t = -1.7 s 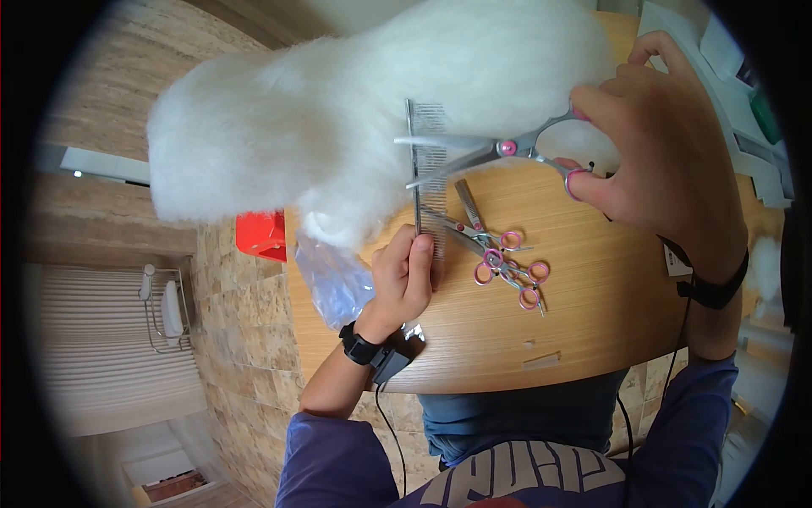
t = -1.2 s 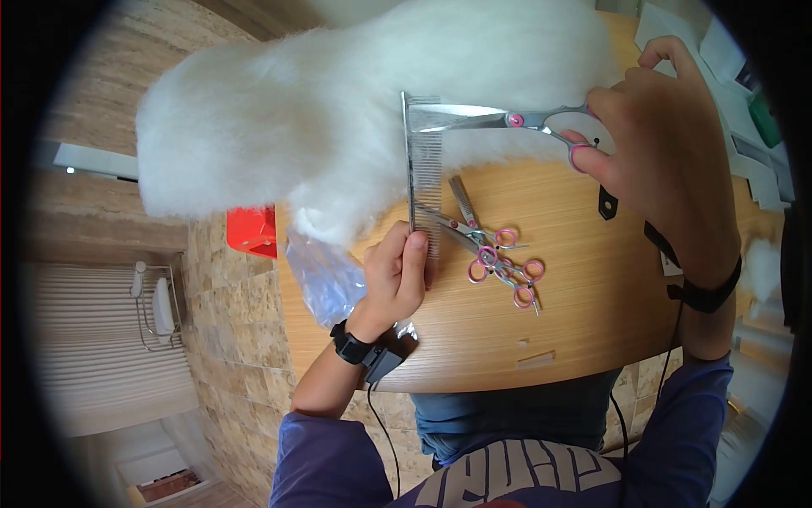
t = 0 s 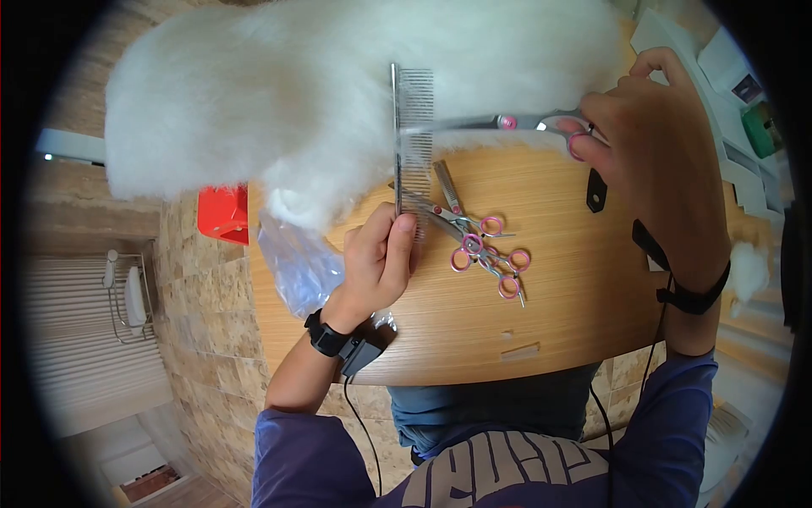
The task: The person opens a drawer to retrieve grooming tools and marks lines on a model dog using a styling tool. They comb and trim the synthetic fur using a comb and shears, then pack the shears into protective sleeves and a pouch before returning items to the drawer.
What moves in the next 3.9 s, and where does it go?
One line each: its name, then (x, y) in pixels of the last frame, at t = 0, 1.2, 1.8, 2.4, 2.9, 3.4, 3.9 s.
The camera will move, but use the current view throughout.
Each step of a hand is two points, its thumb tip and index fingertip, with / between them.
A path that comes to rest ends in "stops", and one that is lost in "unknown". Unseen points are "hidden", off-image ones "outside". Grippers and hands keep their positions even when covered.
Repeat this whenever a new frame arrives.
steel grooming comb: (412, 152) (299, 182) (389, 150) (404, 172) (457, 172) (477, 194) (454, 226)
curved shears with pink rings: (507, 123) (504, 50) (490, 40) (578, 73) (555, 220) (551, 218) (569, 251)
left hand: (408, 217)/(414, 235) (342, 239)/(366, 227) (378, 236)/(395, 232) (378, 238)/(398, 240) (400, 234)/(415, 245) (416, 239)/(427, 245) (424, 255)/(431, 252)
right hand: (580, 134)/(604, 131) (557, 101)/(596, 112) (542, 98)/(590, 113) (566, 122)/(601, 142) (592, 214)/(591, 196) (583, 220)/(590, 208) (600, 251)/(603, 236)

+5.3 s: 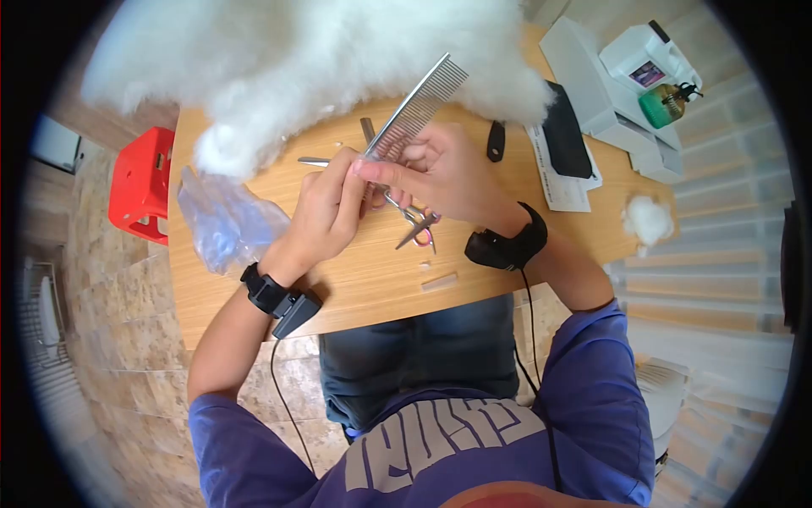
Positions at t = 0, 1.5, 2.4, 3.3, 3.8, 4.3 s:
steel grooming comb: (409, 117) (415, 139) (416, 141) (386, 118) (401, 135) (396, 135)
left hand: (364, 166)/(371, 181) (355, 162)/(358, 184) (364, 162)/(365, 179) (335, 148)/(343, 169) (345, 156)/(351, 180) (342, 151)/(352, 170)
right hand: (370, 173)/(373, 168) (411, 156)/(403, 162) (422, 128)/(428, 161) (429, 132)/(412, 141) (448, 115)/(421, 131) (428, 132)/(418, 150)

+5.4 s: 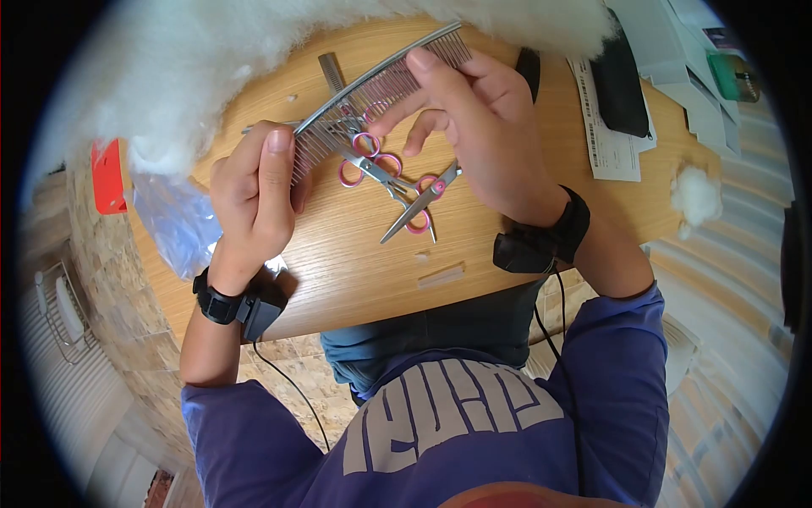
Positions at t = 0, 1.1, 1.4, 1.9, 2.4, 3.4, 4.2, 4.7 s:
steel grooming comb: (368, 93) (313, 75) (306, 75) (296, 80) (310, 63) (307, 61) (314, 69) (318, 72)
clump of white fur: (697, 197) (697, 197) (697, 197) (697, 197) (697, 197) (700, 195) (706, 202) (681, 184)
left hand: (278, 129)/(299, 165) (230, 128)/(273, 147) (227, 129)/(272, 141) (225, 127)/(267, 144) (221, 129)/(256, 165) (216, 124)/(248, 170) (218, 130)/(250, 173) (224, 130)/(255, 171)
right hand: (436, 47)/(389, 81) (429, 97)/(361, 58) (403, 89)/(352, 55) (395, 74)/(372, 109) (456, 71)/(444, 148) (716, 209)/(724, 201) (734, 206)/(714, 184) (693, 180)/(696, 168)

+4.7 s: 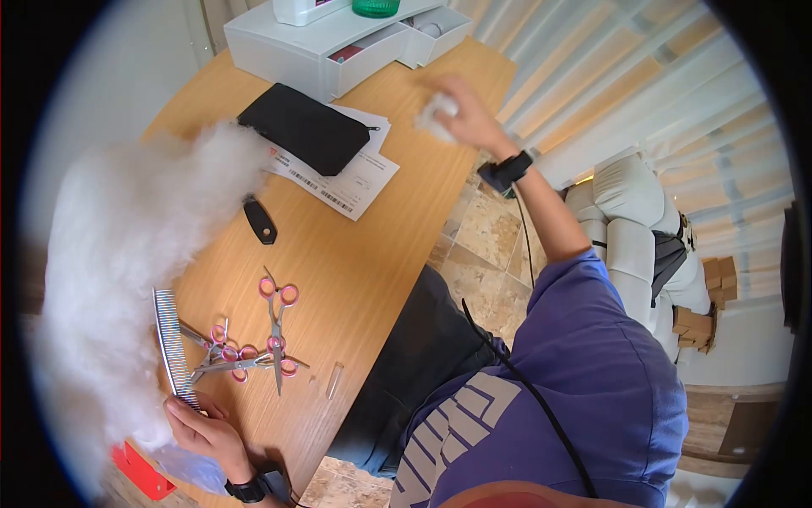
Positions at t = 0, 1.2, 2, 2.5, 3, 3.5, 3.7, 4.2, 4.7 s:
steel grooming comb: (174, 349) (195, 344) (186, 349) (167, 342) stops
clump of white fur: (439, 116) (455, 125) (455, 129) stops
left hand: (167, 402)/(196, 408) (183, 379)/(195, 384) (183, 367)/(188, 369) (166, 364)/(165, 359) (180, 362)/(158, 358) (173, 373)/(170, 367) (180, 368)/(175, 364) (167, 369)/(169, 369) (180, 371)/(194, 380)
right hand: (436, 104)/(430, 93) (441, 103)/(441, 112) (445, 103)/(447, 109) (444, 107)/(444, 114) (443, 109)/(441, 109) (446, 109)/(443, 111) (444, 109)/(441, 110) (444, 109)/(441, 112) (455, 97)/(444, 116)

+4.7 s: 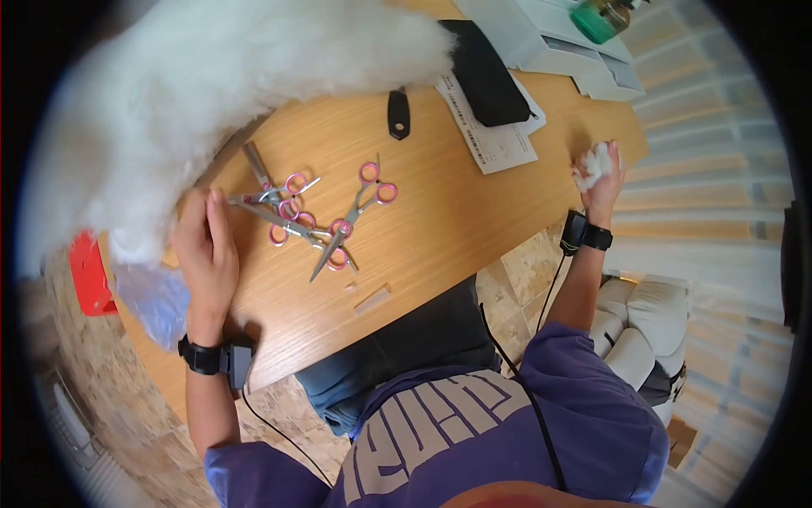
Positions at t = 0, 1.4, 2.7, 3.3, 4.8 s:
clump of white fur: (594, 166) (206, 267) (220, 315) (224, 267) (596, 108)
white organizer drawer: (571, 58) (571, 58) (571, 58) (571, 58) (581, 75)
left hand: (215, 195)/(222, 216) (239, 233)/(242, 204) (218, 232)/(250, 208) (185, 216)/(244, 181) (212, 219)/(240, 211)
right hand: (615, 142)/(595, 149) (225, 274)/(197, 271) (236, 340)/(203, 325) (223, 279)/(210, 274) (597, 93)/(594, 94)

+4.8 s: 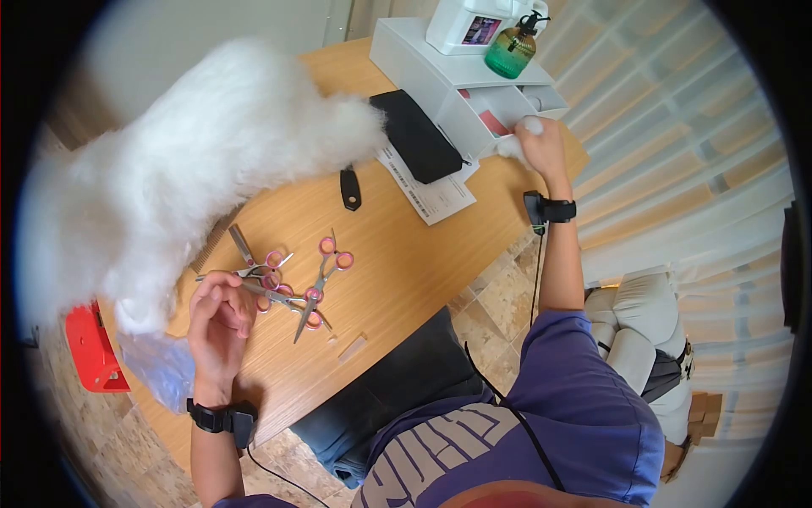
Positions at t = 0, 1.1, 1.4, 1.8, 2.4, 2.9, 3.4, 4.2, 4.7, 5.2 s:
straight shears with pink rings: (241, 273) (241, 273) (241, 273) (241, 273) (241, 273) (241, 273) (266, 266) (273, 230) (264, 229) (241, 247)
clump of white fur: (518, 140) (454, 138) (454, 138) hidden hidden hidden hidden hidden hidden hidden
white organizer drawer: (499, 114) (463, 136) (463, 136) (463, 136) hidden hidden hidden hidden hidden hidden
clear plastic sleeve: (160, 366) (160, 366) (160, 366) (160, 366) (160, 366) (174, 365) (157, 362) (217, 274) (219, 290) (223, 292)
left hand: (214, 288)/(234, 281) (206, 273)/(227, 283) (214, 272)/(233, 286) (192, 280)/(212, 295) (170, 283)/(171, 303) (170, 407)/(160, 368) (159, 371)/(157, 360) (240, 288)/(216, 250) (243, 293)/(209, 265) (255, 291)/(205, 271)
right hand: (516, 126)/(515, 127) (419, 221)/(404, 207) (352, 256)/(332, 245) (292, 264)/(281, 258) (307, 248)/(301, 247) (310, 268)/(288, 269) (314, 279)/(310, 265) (309, 186)/(304, 186) (310, 180)/(304, 188) (290, 215)/(294, 216)

